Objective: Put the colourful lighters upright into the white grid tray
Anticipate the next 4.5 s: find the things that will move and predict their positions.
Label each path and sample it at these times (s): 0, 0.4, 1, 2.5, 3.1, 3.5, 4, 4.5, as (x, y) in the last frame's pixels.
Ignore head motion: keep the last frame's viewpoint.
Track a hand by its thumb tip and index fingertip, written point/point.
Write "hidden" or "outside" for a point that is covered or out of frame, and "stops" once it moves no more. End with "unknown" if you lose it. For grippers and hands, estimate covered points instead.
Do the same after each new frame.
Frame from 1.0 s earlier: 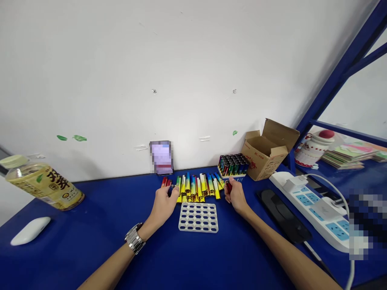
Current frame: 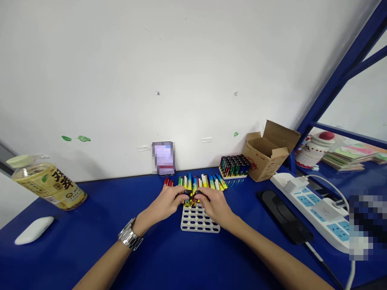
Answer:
gold and yellow lighter: hidden hidden hidden (172, 187) (171, 188) (180, 180) (202, 195) (202, 198)
yellow lighter: hidden hidden hidden (223, 179) (223, 180) (215, 182) (208, 198) (208, 201)
left hand: (187, 194)/(183, 203) (186, 198)/(183, 205) (183, 189)/(180, 199) (173, 175)/(172, 193) (171, 178)/(169, 194) (183, 177)/(181, 176) (207, 192)/(207, 189) (204, 196)/(205, 195)
right hand: (197, 193)/(197, 202) (201, 192)/(203, 199) (196, 191)/(203, 202) (223, 171)/(223, 184) (223, 171)/(222, 184) (217, 172)/(214, 176) (211, 191)/(211, 198) (210, 195)/(218, 204)

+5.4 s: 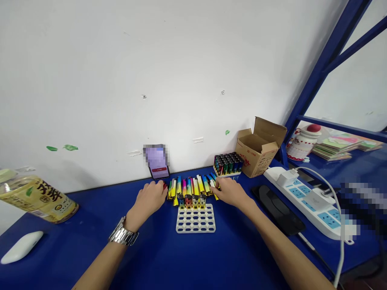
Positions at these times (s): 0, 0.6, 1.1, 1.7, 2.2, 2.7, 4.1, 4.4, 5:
red and yellow lighter: (164, 188) (166, 191) (169, 186) (167, 190) (172, 186) (177, 206) (180, 204) stops
dark and yellow lighter: (216, 184) (217, 183) (218, 184) (218, 183) (216, 185) (210, 200) stops
left hand: (168, 185)/(165, 190) (162, 196)/(161, 197) (171, 173)/(171, 191) (168, 179)/(166, 196) (174, 173)/(177, 184) (180, 205)/(175, 205) (182, 202)/(174, 205) (183, 199)/(174, 201) (158, 169)/(156, 170)
right hand: (212, 184)/(218, 189) (215, 186)/(217, 188) (212, 176)/(221, 187) (209, 181)/(218, 189) (214, 174)/(208, 184) (207, 201)/(214, 192) (207, 208)/(213, 202) (206, 209)/(211, 200) (214, 180)/(217, 177)

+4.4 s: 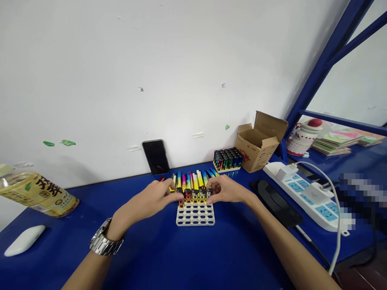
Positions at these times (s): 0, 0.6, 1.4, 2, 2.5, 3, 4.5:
red and gold lighter: (161, 180) (161, 180) (162, 171) (164, 177) (165, 178) (169, 175) (185, 196)
blue and yellow lighter: (215, 173) (216, 173) (220, 167) (221, 174) (221, 175) hidden (195, 197)
left hand: (182, 193)/(173, 195) (157, 164)/(155, 165) (169, 163)/(168, 173) (165, 168)/(163, 183) (165, 169)/(163, 183) (170, 163)/(172, 178) (187, 186)/(184, 193)
right hand: (205, 203)/(211, 194) (213, 175)/(216, 172) (218, 173)/(217, 173) (216, 170)/(224, 178) (216, 168)/(224, 177) unknown

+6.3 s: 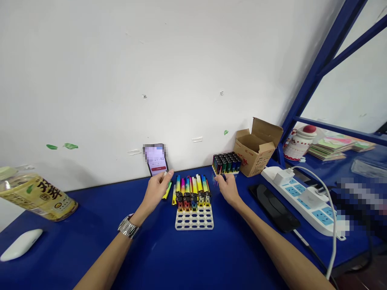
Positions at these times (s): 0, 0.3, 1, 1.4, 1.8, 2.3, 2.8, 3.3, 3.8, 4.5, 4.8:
white and yellow lighter: hidden (163, 177) (163, 178) (170, 175) (195, 193) (201, 201) stops
blue and yellow lighter: (218, 179) (218, 179) (218, 181) (217, 176) (215, 185) (212, 199) (208, 200) stops
green and yellow lighter: (167, 191) (167, 191) (167, 191) (167, 191) (167, 191) (167, 191) (167, 191) (171, 184) (169, 188) (167, 182) (171, 181)
blue and yellow lighter: (206, 183) (206, 183) (206, 183) (206, 183) hidden hidden hidden hidden (213, 184) (219, 177) (221, 179)
right hand: (216, 176)/(223, 185) (214, 177)/(222, 186) (215, 175)/(223, 183) (214, 170)/(217, 179) (211, 180)/(215, 184) (207, 203)/(213, 193) (208, 206)/(216, 196) (210, 177)/(207, 180) (211, 187)/(208, 178) (220, 168)/(216, 180) (221, 170)/(220, 182)

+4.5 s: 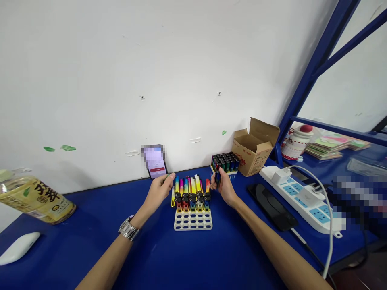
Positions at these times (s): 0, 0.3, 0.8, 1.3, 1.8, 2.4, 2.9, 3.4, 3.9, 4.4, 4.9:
green and yellow lighter: (166, 183) (169, 182) (167, 182) (166, 181) (176, 196) (178, 206) stops
blue and yellow lighter: (218, 177) (220, 179) (220, 180) (221, 180) (215, 192) (186, 206) stops
blue and yellow lighter: (177, 184) (177, 184) (177, 184) (177, 184) (177, 184) (177, 184) (177, 184) (177, 184) (176, 183) (171, 187) (166, 171)
red and yellow lighter: (207, 185) (207, 185) (207, 185) (207, 185) (207, 185) (207, 185) (207, 185) (207, 185) (211, 186) (213, 179) (215, 179)
left hand: (175, 173)/(168, 185) (176, 181)/(166, 189) (174, 177)/(167, 188) (175, 176)/(167, 186) (173, 195)/(174, 195) (179, 207)/(174, 207) (179, 207)/(174, 206) (181, 204)/(174, 206) (176, 186)/(172, 192) (169, 194)/(168, 194) (174, 176)/(170, 178)
right hand: (219, 168)/(214, 180) (220, 170)/(219, 182) (219, 170)/(219, 183) (220, 170)/(220, 183) (208, 185)/(209, 188) (188, 212)/(184, 207) (188, 211)/(179, 204) (211, 179)/(209, 179) (211, 191)/(208, 186) (212, 183)/(210, 178) (212, 171)/(212, 184)

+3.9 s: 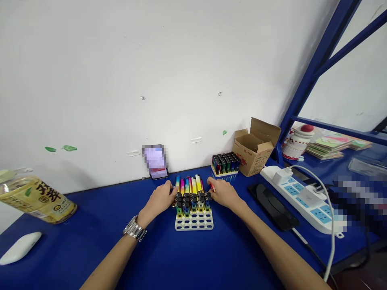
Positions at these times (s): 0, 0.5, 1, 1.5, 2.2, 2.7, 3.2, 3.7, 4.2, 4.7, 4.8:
blue and yellow lighter: (177, 183) (172, 187) (166, 171) (166, 177) (165, 182) (165, 182) (165, 182) (173, 191) (184, 203) (193, 207) (193, 207)
red and yellow lighter: (212, 186) (214, 179) (215, 179) (217, 179) (220, 180) (217, 182) (219, 181) (218, 176) (216, 204) (202, 206) (202, 206)
left hand: (177, 186)/(173, 192) (170, 193)/(168, 194) (175, 176)/(170, 177) (169, 169)/(174, 177) (174, 173)/(169, 185) (173, 176)/(168, 184) (173, 176)/(168, 184) unknown
right hand: (212, 190)/(209, 186) (213, 182)/(211, 178) (213, 171)/(213, 184) unknown

